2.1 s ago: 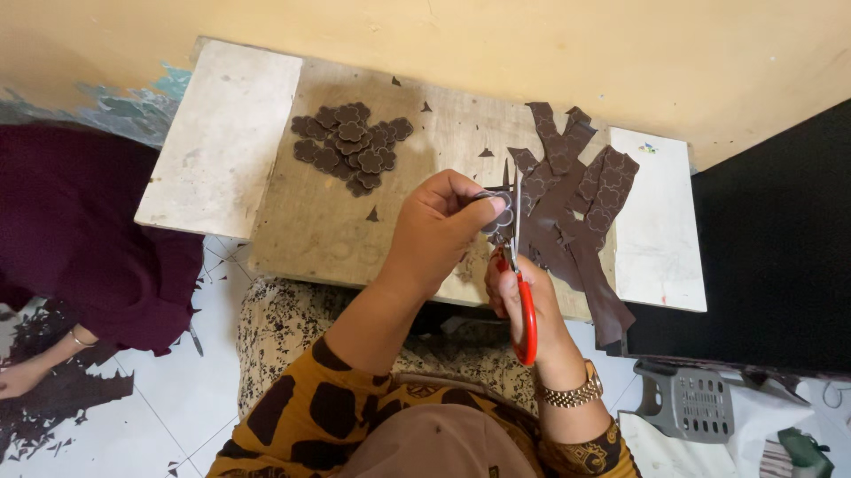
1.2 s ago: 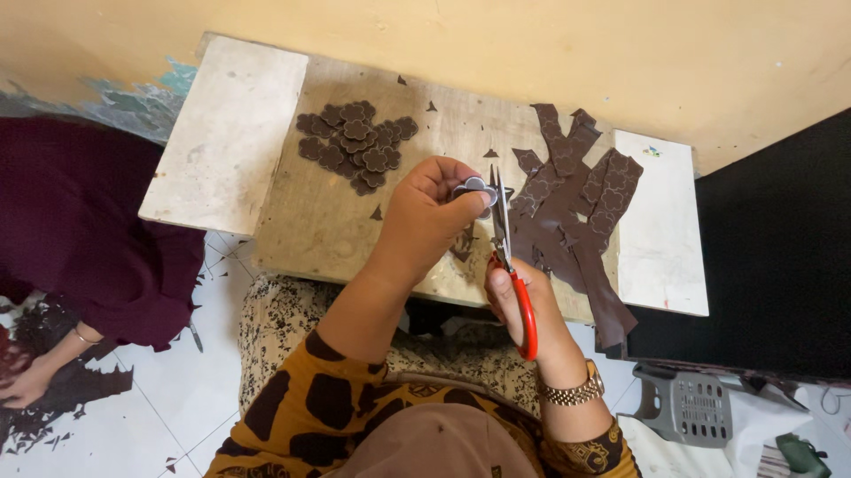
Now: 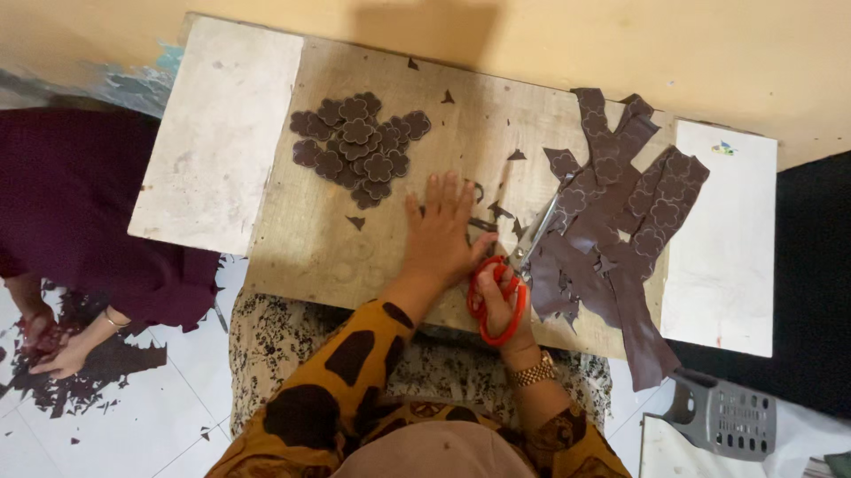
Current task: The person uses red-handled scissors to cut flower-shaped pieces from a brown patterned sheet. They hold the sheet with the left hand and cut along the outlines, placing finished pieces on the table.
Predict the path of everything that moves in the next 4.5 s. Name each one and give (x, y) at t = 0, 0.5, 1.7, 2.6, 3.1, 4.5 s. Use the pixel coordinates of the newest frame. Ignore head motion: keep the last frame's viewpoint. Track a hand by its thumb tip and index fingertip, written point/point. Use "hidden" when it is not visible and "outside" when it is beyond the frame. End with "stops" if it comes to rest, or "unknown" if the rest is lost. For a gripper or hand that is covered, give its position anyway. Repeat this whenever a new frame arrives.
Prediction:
red-handled scissors: (519, 263) (527, 262) (534, 243) (570, 283) (559, 281) (565, 274)
small brown offcut scraps: (491, 219) (514, 219) (510, 207) (520, 209) (521, 213) (534, 208)
left hand: (495, 233)/(468, 180) (506, 206)/(477, 152) (388, 194)/(335, 156) (538, 224)/(500, 166) (534, 138)/(492, 79) (404, 135)/(377, 97)
right hand: (485, 274)/(481, 283) (496, 264)/(494, 276) (499, 235)/(495, 256) (547, 270)/(536, 285) (530, 275)/(524, 288) (535, 266)/(529, 284)

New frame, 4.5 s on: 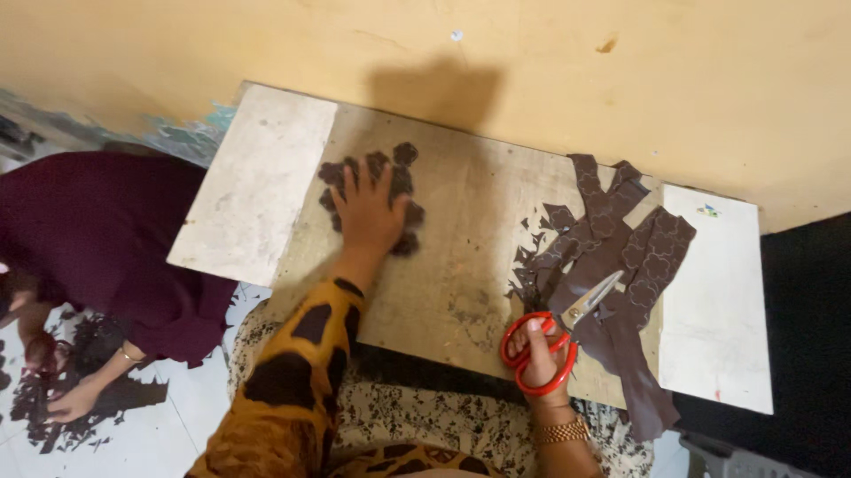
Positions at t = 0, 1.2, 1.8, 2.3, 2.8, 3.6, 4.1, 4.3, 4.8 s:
red-handled scissors: (562, 328) (667, 366) (664, 363) (750, 403) (704, 415) (824, 335) (680, 351) (641, 351) (636, 352)
brown strip with flower outlines: (565, 248) (565, 248) (565, 248) (565, 248) (565, 248) (565, 248) (565, 248) (565, 248) (516, 248)
long plain brown strip: (636, 374) (636, 374) (636, 374) (636, 374) (637, 372) (708, 302) (658, 297) (656, 303) (650, 302)
tapered brown strip: hidden hidden hidden hidden (612, 317) (635, 324) (613, 302) stops
small brown offcut scraps: (531, 263) (546, 294) (593, 322) (604, 341) (568, 320) stops
left hand: (410, 193)/(388, 159) (558, 355)/(528, 255) (572, 333)/(597, 280) (573, 347)/(596, 320) (584, 329)/(592, 302) (578, 317)/(587, 295) (570, 308)/(585, 282) (549, 281)/(561, 255) (492, 237)/(489, 225)
right hand: (533, 320)/(527, 338) (644, 348)/(625, 361) (634, 347)/(622, 361) (701, 386)/(688, 403) (655, 409)/(680, 424) (749, 313)/(778, 332) (652, 353)/(671, 351) (621, 356)/(643, 372) (632, 357)/(650, 370)

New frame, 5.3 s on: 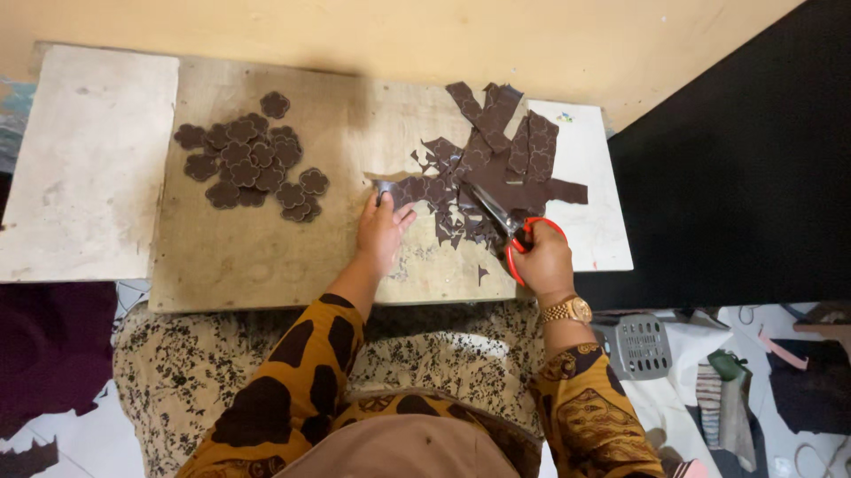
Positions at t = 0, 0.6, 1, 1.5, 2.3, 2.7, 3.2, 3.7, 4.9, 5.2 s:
red-handled scissors: (513, 230) (581, 186) (549, 263) (612, 148) (521, 152) (462, 161) (490, 204) (488, 240) (495, 243) (497, 244)
brown strip with flower outlines: (415, 189) (418, 190) (434, 196) (478, 150) (457, 119) (410, 136) (404, 115) (414, 120) (424, 119) (429, 118)
tapered brown strip: (489, 202) (509, 194) (510, 213) (510, 213) hidden hidden hidden hidden hidden hidden
left hand: (387, 179)/(391, 169) (390, 175)/(395, 166) (415, 193)/(421, 186) (427, 140)/(449, 138) (467, 149)/(480, 141) (430, 152)/(446, 150) (444, 147)/(453, 138) (463, 161)/(464, 167) (482, 167)/(463, 200) (483, 168)/(474, 190)
right hand: (511, 238)/(526, 233) (552, 193)/(560, 195) (520, 261)/(530, 272) (542, 160)/(559, 169) (507, 186)/(538, 170) (466, 188)/(482, 167) (473, 213)/(458, 211) (489, 267)/(450, 240) (500, 266)/(456, 254) (501, 269)/(460, 257)

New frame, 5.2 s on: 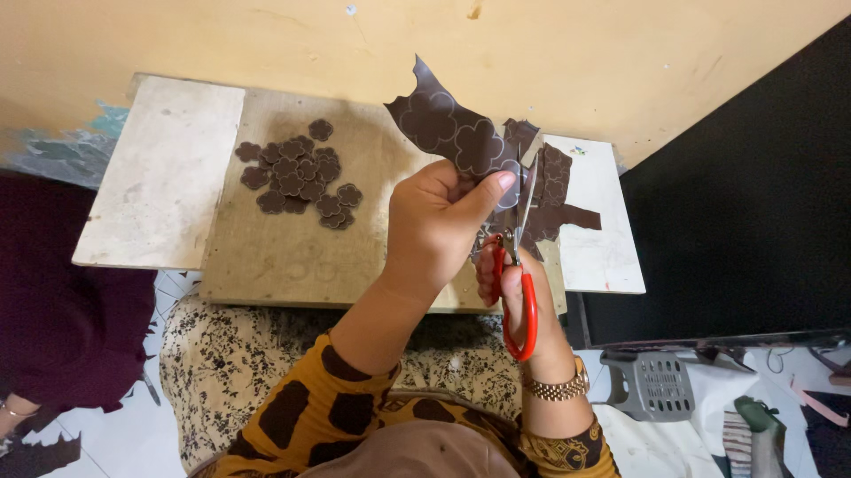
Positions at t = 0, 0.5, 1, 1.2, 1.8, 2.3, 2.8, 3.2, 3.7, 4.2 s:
red-handled scissors: (515, 250) (514, 258) (517, 259) (518, 257) (528, 258) (534, 257) (528, 250) (523, 249) (519, 250) (513, 251)
brown strip with flower outlines: (461, 135) (463, 133) (466, 139) (464, 140) (465, 157) (471, 197) (474, 208) (462, 188) (452, 184) (445, 156)
left hand: (504, 179)/(495, 198) (500, 184)/(502, 179) (506, 190)/(489, 207) (506, 187)/(470, 213) (520, 203)/(523, 193) (526, 205)/(517, 208) (522, 201)/(511, 207) (511, 194)/(508, 207) (500, 195)/(502, 193) (493, 183)/(493, 183)
right hand: (518, 268)/(481, 264) (512, 275)/(484, 272) (515, 272)/(483, 266) (513, 273)/(484, 269) (534, 275)/(494, 276) (539, 275)/(493, 265) (520, 265)/(489, 248) (518, 263)/(491, 274) (511, 266)/(490, 280) (503, 267)/(490, 283)

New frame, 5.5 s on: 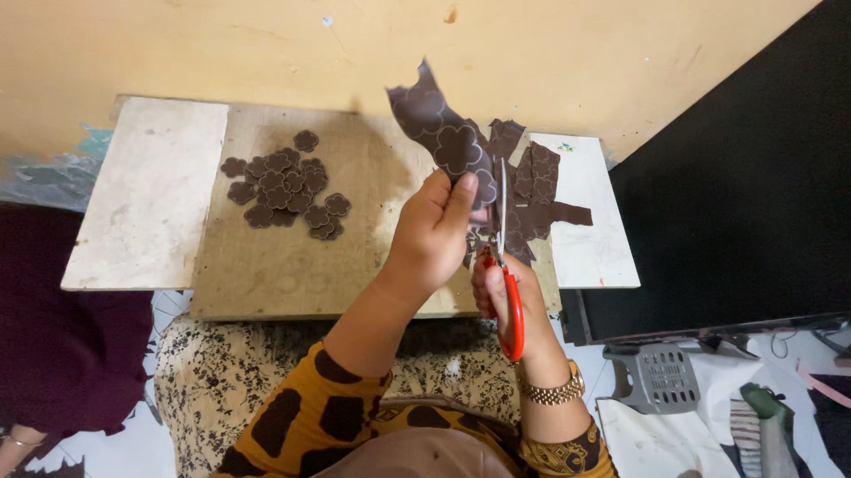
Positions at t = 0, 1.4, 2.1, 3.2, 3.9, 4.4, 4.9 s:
brown strip with flower outlines: (449, 139) (485, 129) (501, 138) (499, 152) (475, 161) (471, 164) (486, 157)
left hand: (471, 181)/(486, 184) (484, 193)/(484, 185) (478, 197)/(481, 187) (479, 200)/(477, 199) (488, 213)/(496, 196) (486, 209)/(488, 197) (487, 215)/(473, 208)
right hand: (496, 269)/(480, 284) (497, 269)/(483, 290) (497, 274)/(480, 289) (499, 279)/(476, 290) (513, 279)/(487, 298) (509, 281)/(479, 292) (507, 286)/(486, 297)

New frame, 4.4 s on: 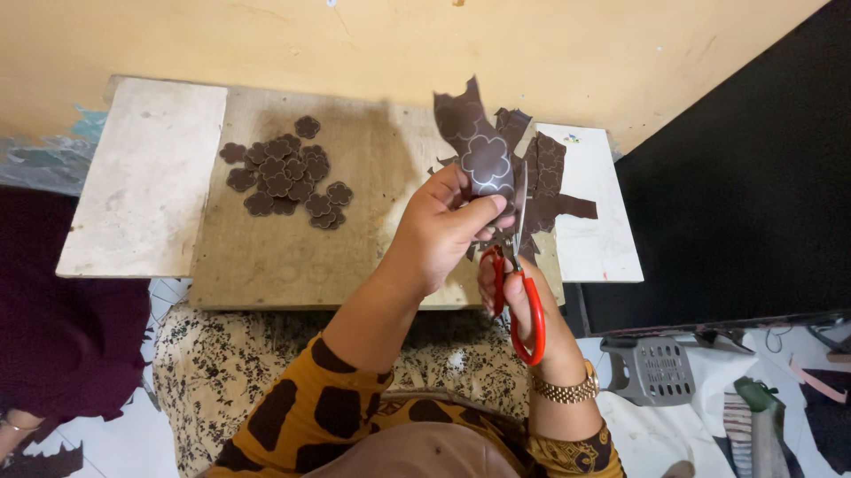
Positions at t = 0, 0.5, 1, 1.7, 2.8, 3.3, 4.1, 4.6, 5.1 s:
brown strip with flower outlines: (480, 153) (495, 146) (488, 153) (478, 162) (504, 146) (512, 143) (521, 147) (533, 146) (533, 152)
left hand: (494, 200)/(496, 187) (496, 206)/(481, 199) (504, 205)/(493, 200) (512, 203)/(508, 197) (489, 195)/(487, 190) (492, 196)/(489, 195) (494, 198)/(491, 197) (512, 202)/(509, 208) (504, 201)/(503, 206)

